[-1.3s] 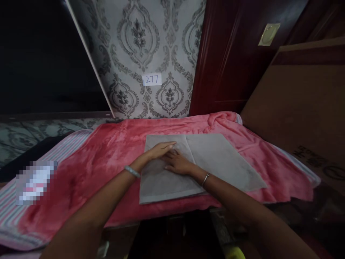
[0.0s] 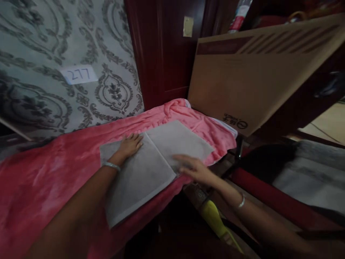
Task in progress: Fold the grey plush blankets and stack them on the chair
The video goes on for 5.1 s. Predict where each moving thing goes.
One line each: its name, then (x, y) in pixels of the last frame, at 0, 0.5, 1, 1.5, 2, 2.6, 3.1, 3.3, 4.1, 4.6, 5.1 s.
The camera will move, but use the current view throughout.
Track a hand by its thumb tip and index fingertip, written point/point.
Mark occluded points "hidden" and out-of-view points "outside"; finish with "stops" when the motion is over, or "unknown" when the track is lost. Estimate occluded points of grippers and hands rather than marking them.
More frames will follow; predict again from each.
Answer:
grey plush blanket: (154, 163) (154, 163) (157, 160) (142, 170) stops
left hand: (142, 143)/(142, 137) (160, 162)/(158, 151) (160, 163)/(159, 152) (138, 145)/(145, 143) (128, 153)/(128, 148) (125, 156)/(121, 144) (122, 150)/(121, 142) (141, 149)/(142, 141) (132, 148)/(128, 141) (124, 169)/(120, 159) (112, 208)/(114, 200)
right hand: (179, 169)/(171, 157) (200, 141)/(198, 138) (197, 142)/(199, 141) (147, 144)/(144, 143) (134, 190)/(124, 174) (130, 205)/(118, 193) (130, 187)/(125, 184) (131, 196)/(122, 184) (133, 208)/(121, 192) (152, 212)/(134, 202) (141, 213)/(129, 196)

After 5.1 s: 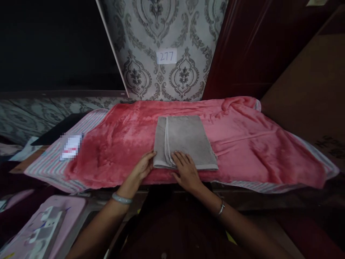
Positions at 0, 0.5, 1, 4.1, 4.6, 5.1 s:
grey plush blanket: (183, 142) (184, 141) (182, 141) (169, 148) stops
right hand: (173, 171)/(169, 154) (178, 169)/(172, 153) (207, 168)/(199, 153) (198, 141)/(200, 130) (183, 136)/(182, 128) (182, 136)/(182, 129)

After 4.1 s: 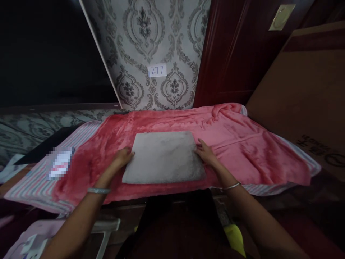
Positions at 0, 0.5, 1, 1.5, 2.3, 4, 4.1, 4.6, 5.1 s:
right hand: (193, 148)/(194, 137) (177, 144)/(176, 136) (177, 144)/(176, 137) (182, 137)/(179, 132) (179, 138)/(179, 133) (206, 143)/(205, 134) (206, 147)/(203, 138) (201, 149)/(199, 140) (193, 132)/(191, 126)

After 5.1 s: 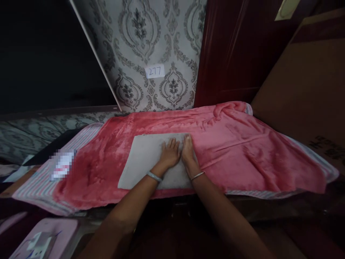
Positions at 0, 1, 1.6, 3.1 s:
left hand: (180, 150)/(179, 140) (160, 144)/(158, 136) (144, 144)/(145, 138) (131, 168)/(127, 160)
right hand: (191, 134)/(190, 128) (174, 136)/(174, 129) (171, 142)/(172, 136) (187, 157)/(188, 144)

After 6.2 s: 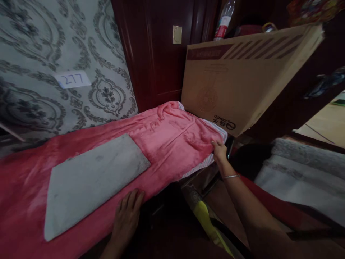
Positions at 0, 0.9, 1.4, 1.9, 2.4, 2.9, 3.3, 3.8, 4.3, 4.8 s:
grey plush blanket: (94, 178) (94, 178) (94, 178) (94, 178) (94, 178) (55, 200) (59, 199) (34, 212) (52, 209) (98, 202)
pink plush blanket: hidden (113, 170) (117, 173) (121, 177) stops
left hand: (132, 205)/(142, 193) (131, 198)/(134, 194) (131, 197)/(135, 189) (123, 196)/(129, 185) (94, 192)/(86, 180) (74, 196)/(64, 190) (59, 192)/(57, 195) (59, 187)/(60, 187) (66, 202)/(72, 189) (105, 211)/(109, 205)

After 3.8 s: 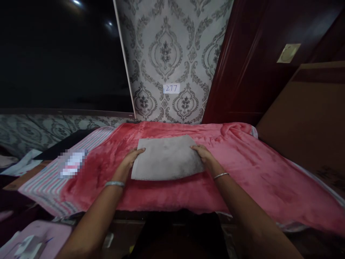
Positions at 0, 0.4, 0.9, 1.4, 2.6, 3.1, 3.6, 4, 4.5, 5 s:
grey plush blanket: (167, 158) (185, 162) (187, 175) (188, 172) (195, 178) (195, 159) (171, 172) (171, 167) (173, 171) (171, 172)
left hand: (147, 150)/(146, 150) (161, 162)/(158, 155) (168, 184)/(167, 182) (171, 179)/(170, 176) (170, 157)/(168, 159) (171, 141)/(172, 141) (151, 159)/(149, 161) (148, 166)/(149, 162) (150, 164)/(149, 155) (188, 194)/(189, 176)
right hand: (190, 147)/(191, 148) (207, 138)/(207, 138) (204, 151)/(204, 151) (222, 182)/(216, 194) unknown

